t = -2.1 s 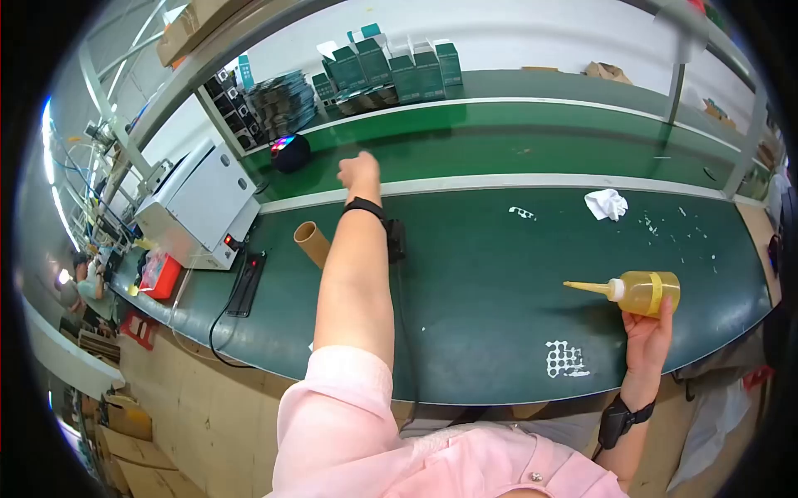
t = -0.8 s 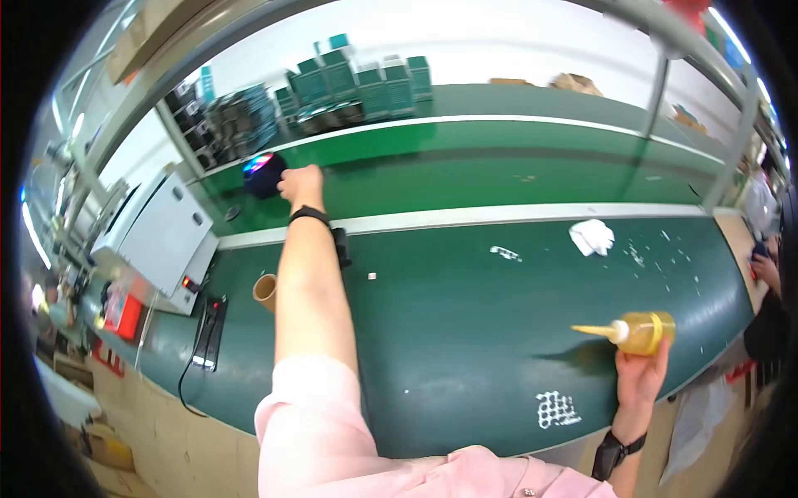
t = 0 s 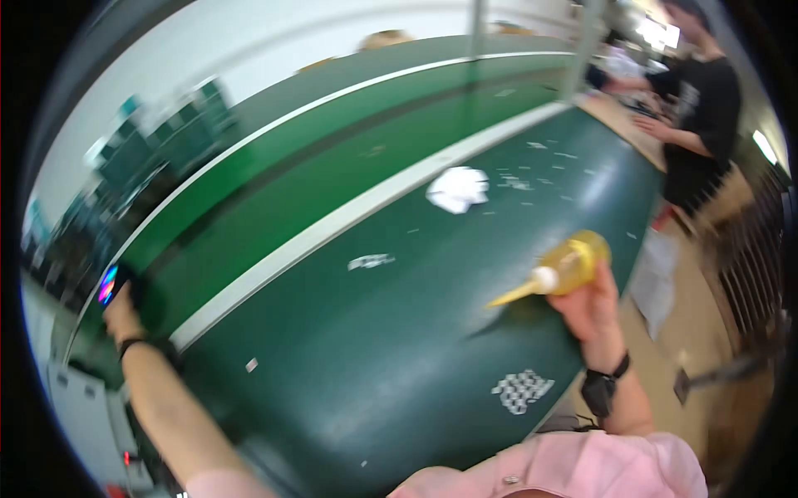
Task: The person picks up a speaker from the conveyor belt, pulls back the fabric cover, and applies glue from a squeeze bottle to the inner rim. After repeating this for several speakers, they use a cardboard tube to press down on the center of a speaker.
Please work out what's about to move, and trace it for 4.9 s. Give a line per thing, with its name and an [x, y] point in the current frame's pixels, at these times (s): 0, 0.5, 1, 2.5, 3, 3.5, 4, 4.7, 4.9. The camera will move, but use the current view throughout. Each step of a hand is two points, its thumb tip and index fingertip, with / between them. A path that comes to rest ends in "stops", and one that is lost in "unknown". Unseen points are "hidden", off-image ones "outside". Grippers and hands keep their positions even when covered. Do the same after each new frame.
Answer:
round navy fabric speaker: [118, 288] [120, 282] [128, 279] [153, 252] [175, 255] [315, 283] [404, 322] [386, 326] [412, 346]
left hand: [128, 281]/[123, 293] [131, 286]/[115, 306] [119, 283]/[114, 293] [147, 242]/[153, 262] [146, 247]/[162, 240] [356, 303]/[329, 233] [476, 391]/[495, 361] [410, 321]/[393, 295] [431, 356]/[401, 331]

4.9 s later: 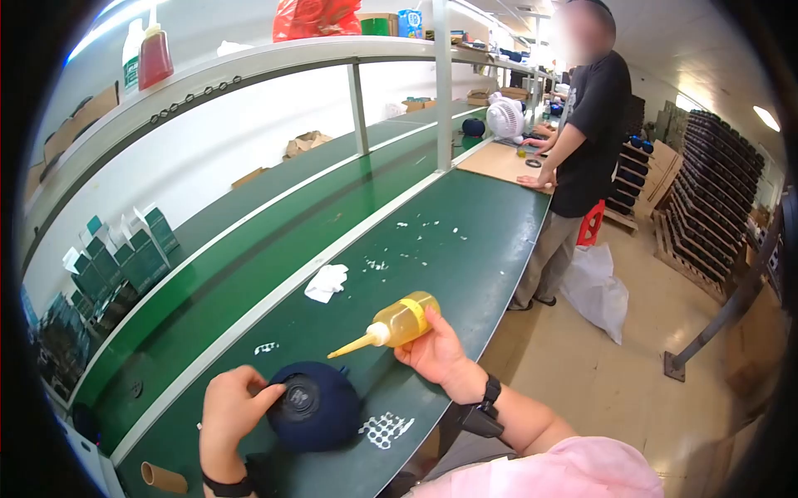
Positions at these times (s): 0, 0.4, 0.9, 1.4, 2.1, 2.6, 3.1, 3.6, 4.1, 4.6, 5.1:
yellow glue squeeze bottle: [403, 321] [407, 318] [404, 323] [401, 320] [406, 330] [399, 341] [320, 443] [288, 472] [285, 470] [274, 463] [368, 352]
left hand: [277, 395]/[260, 381] [283, 382]/[282, 374] [273, 370]/[267, 360] [267, 371]/[251, 366] [271, 376]/[254, 370] stops
right hand: [430, 305]/[405, 306] [435, 304]/[409, 304] [434, 306]/[406, 306] [427, 306]/[401, 301] [432, 318]/[408, 308] [419, 354]/[412, 316] [356, 459]/[317, 415] outside outside outside [375, 381]/[402, 302]

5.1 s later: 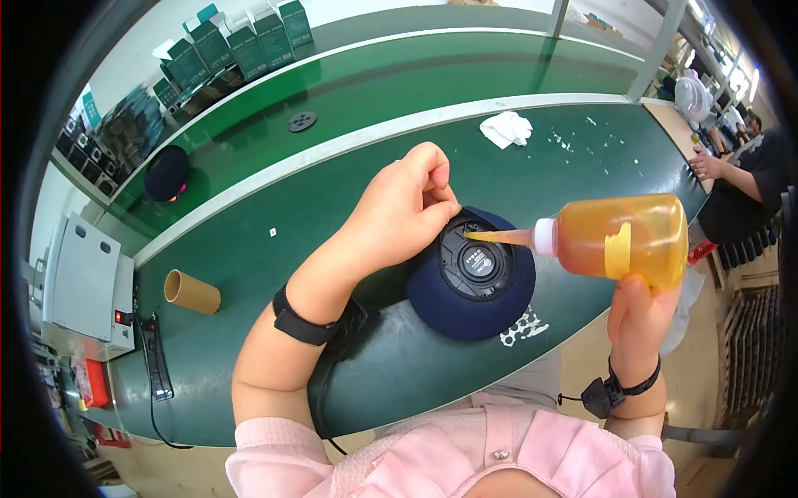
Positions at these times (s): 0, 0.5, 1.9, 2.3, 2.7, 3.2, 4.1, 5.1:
yellow glue squeeze bottle: [614, 239] [607, 218] [586, 212] [588, 220] [600, 230] [601, 230] [605, 282] [646, 254]
round navy fabric speaker: [470, 274] [472, 273] [484, 273] [485, 274] [479, 277] [483, 291] [481, 281] [383, 221]
left hand: [448, 205]/[434, 185] [450, 206]/[434, 183] [448, 207]/[435, 181] [450, 208]/[437, 182] [457, 215]/[442, 190] [493, 315]/[458, 223] [387, 494]/[393, 455] [317, 232]/[319, 212]
right hand: [628, 282]/[665, 210] [642, 233]/[628, 198] [607, 233]/[617, 169] [612, 237]/[608, 190] [630, 246]/[616, 205] [634, 234]/[602, 214] [640, 274]/[602, 255] [673, 259]/[645, 235]

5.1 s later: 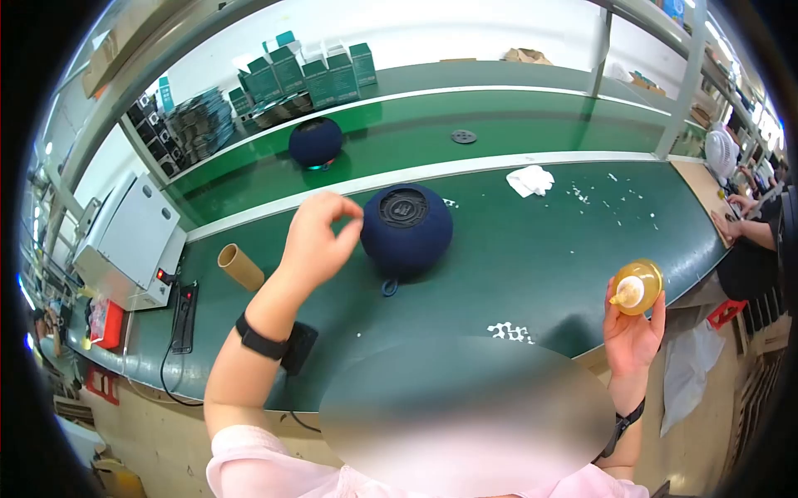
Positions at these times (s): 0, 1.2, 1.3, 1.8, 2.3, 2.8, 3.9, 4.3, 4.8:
yellow glue squeeze bottle: [635, 288] [564, 273] [543, 295] [391, 368] [374, 354] [378, 344] [374, 344] [522, 287] [528, 244]
round navy fabric speaker: [407, 230] [425, 303] [422, 302] [421, 302] [426, 306] [429, 304] [430, 304] [431, 309] [438, 308]
left hand: [357, 232]/[362, 218] [424, 249]/[423, 222] [422, 250]/[421, 224] [422, 252]/[417, 227] [421, 253]/[416, 227] [423, 254]/[414, 229] [422, 254]/[412, 232] [418, 251]/[407, 231] [418, 247]/[404, 219]
right hand: [661, 292]/[635, 271] [576, 301]/[617, 227] [536, 331]/[610, 227] [379, 417]/[353, 406] [344, 406]/[332, 382] [381, 377]/[386, 371] [352, 397]/[341, 377] [499, 331]/[587, 225] [536, 263]/[560, 214]

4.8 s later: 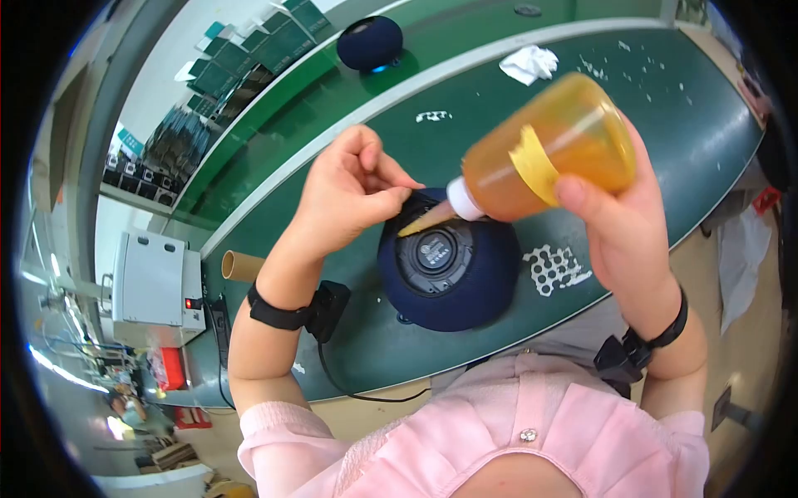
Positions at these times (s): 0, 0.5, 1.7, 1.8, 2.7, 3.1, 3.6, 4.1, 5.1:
yellow glue squeeze bottle: [544, 152] [547, 152] [587, 194] [595, 191] [578, 178] [658, 201] [712, 160] stops
round navy fabric speaker: [448, 260] [456, 260] [449, 261] [449, 262] [449, 262] [449, 262] [641, 96] hidden hidden
round navy fabric speaker: [369, 44] [369, 44] [369, 44] [369, 44] [369, 44] [369, 44] [369, 44] [443, 15] [469, 5]
left hand: [402, 189]/[370, 162] [404, 192]/[373, 166] [411, 201]/[377, 178] [404, 199]/[371, 177] outside/[282, 475] [418, 346]/[360, 264] [644, 104]/[611, 68] [476, 2]/outside [499, 0]/outside
right hand: [562, 183]/[579, 97] [566, 169]/[564, 103] [623, 212]/[606, 156] [639, 191]/[601, 158] [620, 171]/[549, 187] [678, 190]/[614, 211] [725, 168]/[685, 154] [727, 169]/[699, 153] [727, 168]/[697, 156]

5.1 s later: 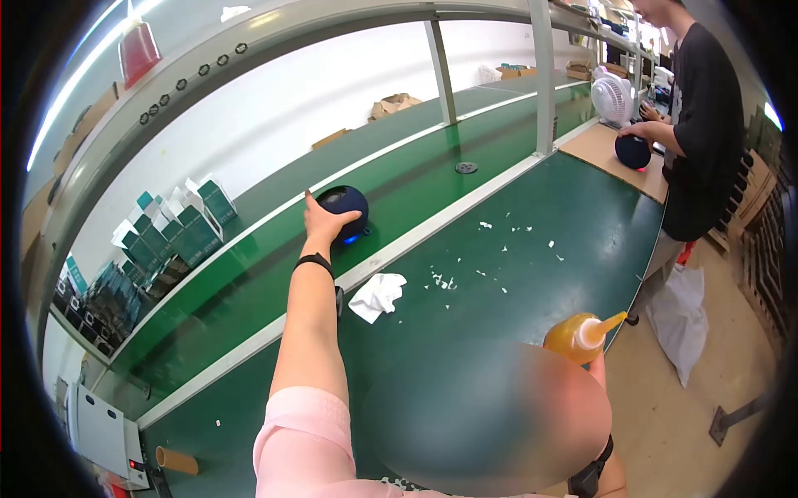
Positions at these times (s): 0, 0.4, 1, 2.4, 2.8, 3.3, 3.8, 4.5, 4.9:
yellow glue squeeze bottle: [576, 339] [579, 347] [520, 405] [498, 393] stops
round navy fabric speaker: [340, 213] [331, 233] [304, 477] [297, 476] stops
brown cardboard tube: [177, 461] [177, 461] [177, 461] [187, 455] [240, 458] [260, 454] [263, 457] [264, 458] [229, 462]
left hand: [356, 215]/[304, 191] [340, 225]/[297, 206] outside/[276, 434] [176, 460]/[154, 421] [242, 470]/[213, 415] [266, 470]/[240, 420] [272, 478]/[245, 428] [276, 485]/[249, 437] [247, 491]/[197, 429]
right hand: [599, 332]/[549, 350] [599, 339]/[549, 357] [545, 395]/[487, 420] [519, 389]/[458, 395] stops

